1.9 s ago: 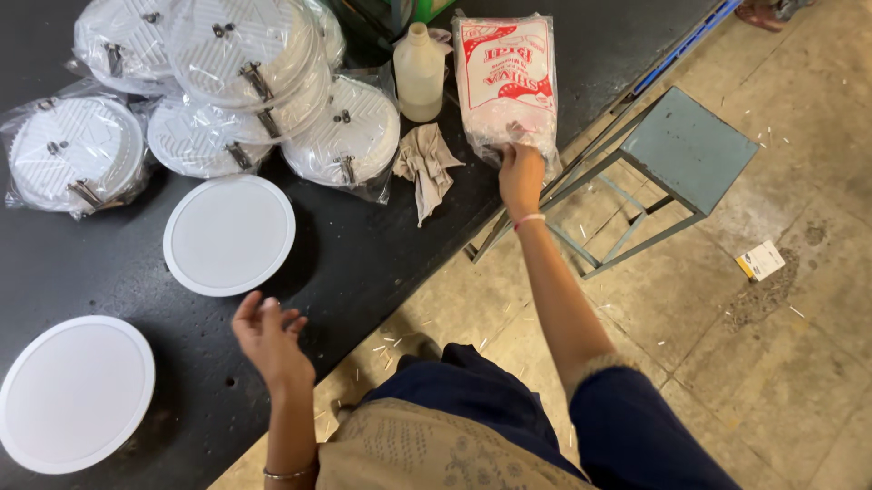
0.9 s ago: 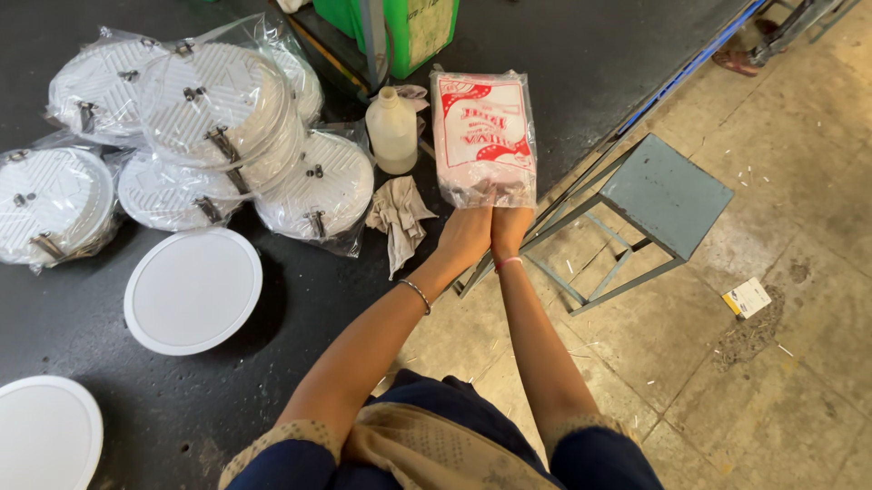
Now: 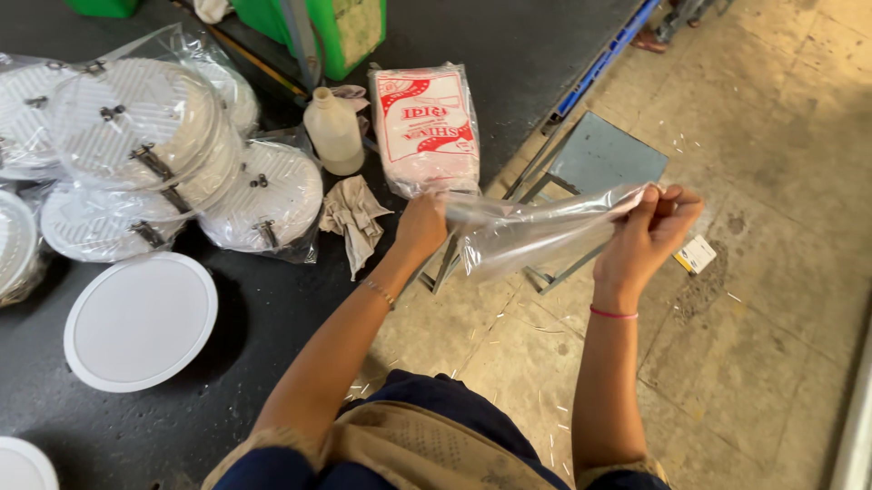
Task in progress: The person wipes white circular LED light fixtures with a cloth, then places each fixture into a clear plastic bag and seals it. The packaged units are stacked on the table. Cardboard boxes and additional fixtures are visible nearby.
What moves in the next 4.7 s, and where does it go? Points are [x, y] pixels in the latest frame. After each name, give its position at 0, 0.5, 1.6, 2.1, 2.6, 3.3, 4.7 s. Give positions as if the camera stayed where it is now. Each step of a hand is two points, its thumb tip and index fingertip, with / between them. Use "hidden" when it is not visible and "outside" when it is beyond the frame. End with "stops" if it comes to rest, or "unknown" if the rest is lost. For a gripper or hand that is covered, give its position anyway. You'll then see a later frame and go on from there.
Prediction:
clear plastic bag: [538, 229] [496, 326] [334, 295] [400, 302] [402, 279] [315, 305] outside
clear plastic bag: hidden hidden [595, 241] [472, 205] [439, 168] hidden hidden
left hand: [442, 208]/[448, 187] [454, 315]/[448, 312] [261, 277]/[262, 244] [405, 211]/[424, 187] [399, 219]/[413, 187] [242, 304]/[249, 291] outside
right hand: [655, 190]/[664, 197] [558, 187]/[563, 190] [649, 271]/[648, 249] [451, 229]/[446, 211] [406, 132]/[404, 119] [410, 240]/[411, 222] outside

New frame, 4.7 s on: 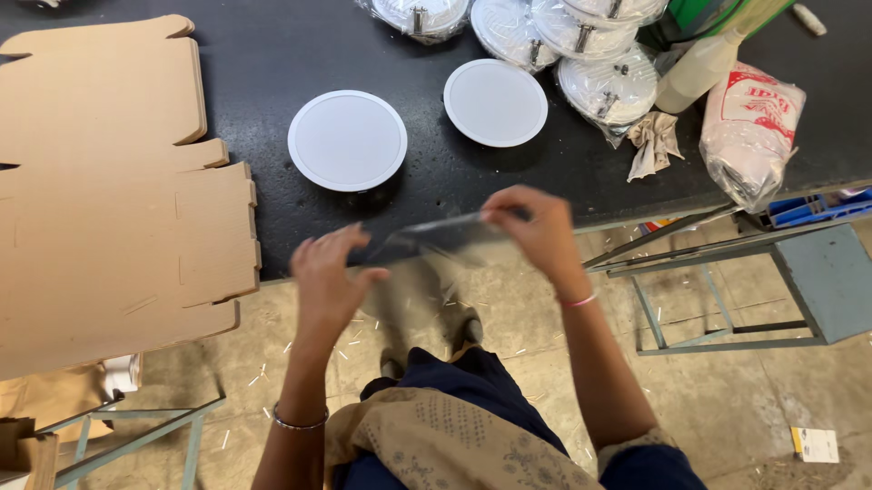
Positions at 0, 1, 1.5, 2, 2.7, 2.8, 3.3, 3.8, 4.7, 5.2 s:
white round LED fixture: [347, 140] [347, 140] [347, 140] [347, 140] [347, 140] [347, 140] [347, 140] [363, 132] [463, 110] [434, 158]
clear plastic bag: [429, 265] [414, 278] [402, 296] [422, 285] [478, 124] [471, 109] [268, 73] [229, 104] [277, 122] [334, 137]
left hand: [386, 266]/[365, 238] [354, 250]/[361, 261] [329, 255]/[335, 290] [369, 179]/[389, 195] [513, 233]/[521, 241] [478, 218]/[487, 222] [341, 147]/[335, 116] [271, 107]/[258, 101] [326, 110]/[327, 69] [398, 155]/[409, 108]
right hand: [484, 216]/[485, 208] [465, 242]/[464, 244] [503, 244]/[494, 267] [471, 259]/[455, 269] [444, 131]/[489, 25] [432, 126]/[470, 11] [279, 133]/[252, 68] [358, 171]/[353, 141] [524, 84]/[511, 82] [494, 139]/[481, 143]

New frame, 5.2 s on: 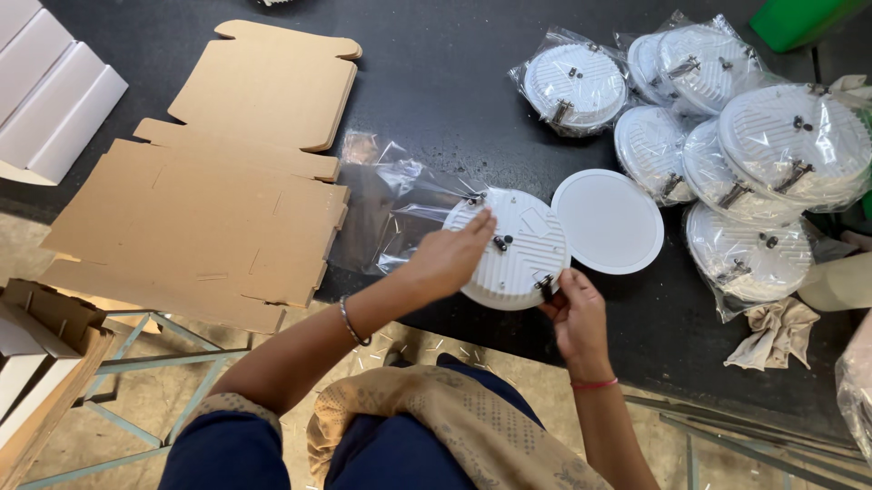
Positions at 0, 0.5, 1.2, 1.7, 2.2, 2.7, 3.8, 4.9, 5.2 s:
white round LED fixture: [505, 248] [492, 250] [479, 244] [469, 257] [461, 290] [464, 296] [463, 295] [474, 300] [465, 295]
clear plastic bag: [406, 215] [462, 223] [482, 254] [476, 233] [466, 265] [472, 274] [475, 277] [481, 283] [472, 282]
left hand: [459, 255]/[491, 214] [529, 308]/[556, 276] [460, 273]/[484, 252] [436, 214]/[443, 199] [445, 202]/[453, 209] [462, 213]/[464, 203] [461, 207]/[461, 198] [497, 249]/[481, 236] [491, 243]/[495, 212]
right hand: [568, 273]/[554, 270] [549, 280]/[539, 272] [529, 262]/[518, 250] [639, 239]/[639, 231] [492, 227]/[475, 225] [481, 251]/[476, 240] [487, 254]/[477, 240] [496, 237]/[499, 238] [497, 237]/[495, 237]

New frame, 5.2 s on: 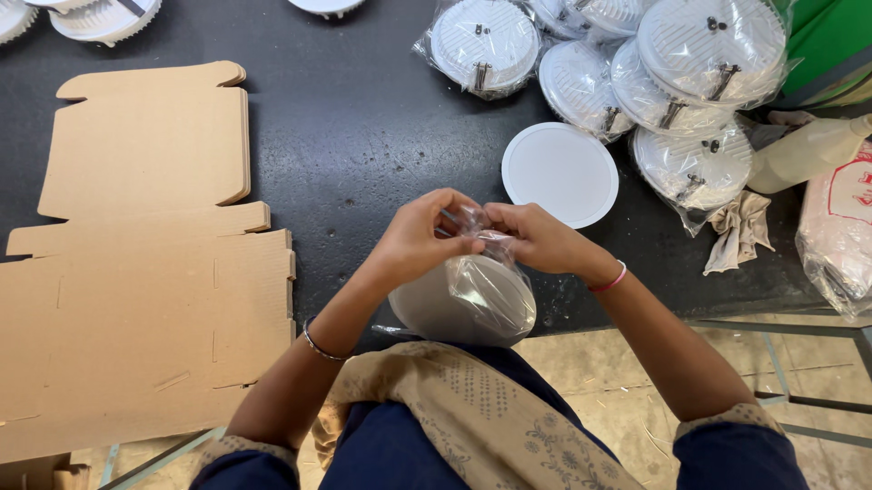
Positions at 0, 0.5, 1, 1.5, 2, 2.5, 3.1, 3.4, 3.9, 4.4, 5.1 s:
white round LED fixture: [462, 297] [462, 294] [470, 287] [468, 229] [506, 21] [526, 23] stops
clear plastic bag: [466, 283] [466, 284] [475, 279] [471, 224] [506, 20] [527, 24] stops
clear plastic bag: hidden hidden hidden hidden hidden hidden hidden outside [834, 398] [714, 302] [560, 278]
left hand: [481, 249]/[472, 214] [449, 247]/[467, 243] [483, 266]/[472, 242] [374, 225]/[336, 156] [333, 250]/[303, 199] [365, 267]/[358, 227] [581, 294]/[596, 267] [658, 325]/[670, 296] [840, 375]/[836, 274] [689, 247]/[685, 241] [481, 231]/[480, 248]
right hand: [483, 238]/[480, 239] [482, 233]/[485, 241] [477, 233]/[482, 241] [506, 178]/[512, 174] [535, 37]/[541, 30] [542, 120]/[540, 109] [813, 272]/[825, 267] [836, 283]/[859, 285] [811, 367]/[809, 365] [782, 240]/[773, 214] [626, 200]/[611, 191]

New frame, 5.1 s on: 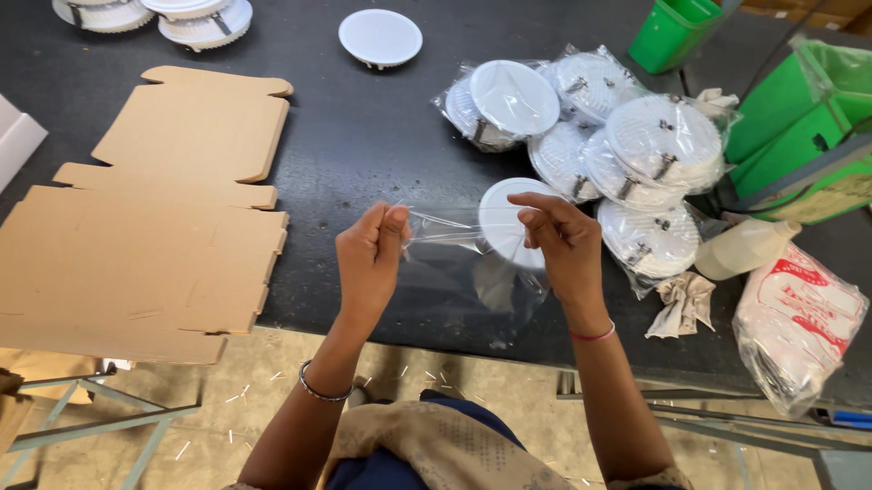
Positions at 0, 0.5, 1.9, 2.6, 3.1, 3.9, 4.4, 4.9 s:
clear plastic bag: [466, 265] [391, 258] [362, 270] [490, 261] [403, 212] [385, 179] [361, 186] [358, 183]
left hand: [406, 208]/[407, 227] [328, 172]/[330, 199] [404, 242]/[421, 237] [361, 173]/[380, 164] [414, 191]/[434, 178] [406, 262]/[371, 206] [365, 225]/[379, 192] [387, 199]/[381, 196]
right hand: [527, 213]/[519, 206] [489, 198]/[481, 238] [422, 201]/[392, 191] [485, 181]/[478, 179] [436, 195]/[408, 175] [351, 202]/[370, 144] [460, 252]/[467, 217] [563, 258]/[545, 228]

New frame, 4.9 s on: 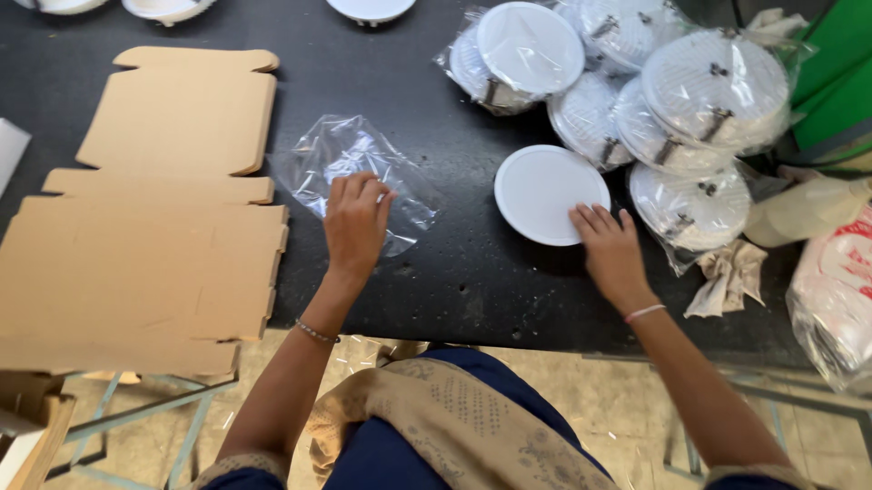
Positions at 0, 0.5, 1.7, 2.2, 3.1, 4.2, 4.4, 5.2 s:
white round LED fixture: [552, 195] [540, 224] [438, 238] [415, 235] [420, 255] [452, 277] [464, 273] [464, 275]
clear plastic bag: [357, 180] [354, 185] [428, 236] [423, 245] [442, 232] [467, 268] [478, 273] [471, 274]
left hand: [392, 195]/[384, 192] [406, 205]/[424, 184] [502, 296]/[525, 250] [423, 313]/[420, 239] [403, 233]/[402, 210] [446, 220]/[442, 211] [459, 237]/[462, 222] [484, 239]/[469, 232]
right hand: [595, 241]/[574, 209] [605, 188]/[595, 192] [498, 241]/[487, 231] [475, 244]/[470, 230] [576, 166]/[562, 174] [475, 243]/[474, 238] [473, 237]/[473, 233] [479, 231]/[475, 230]

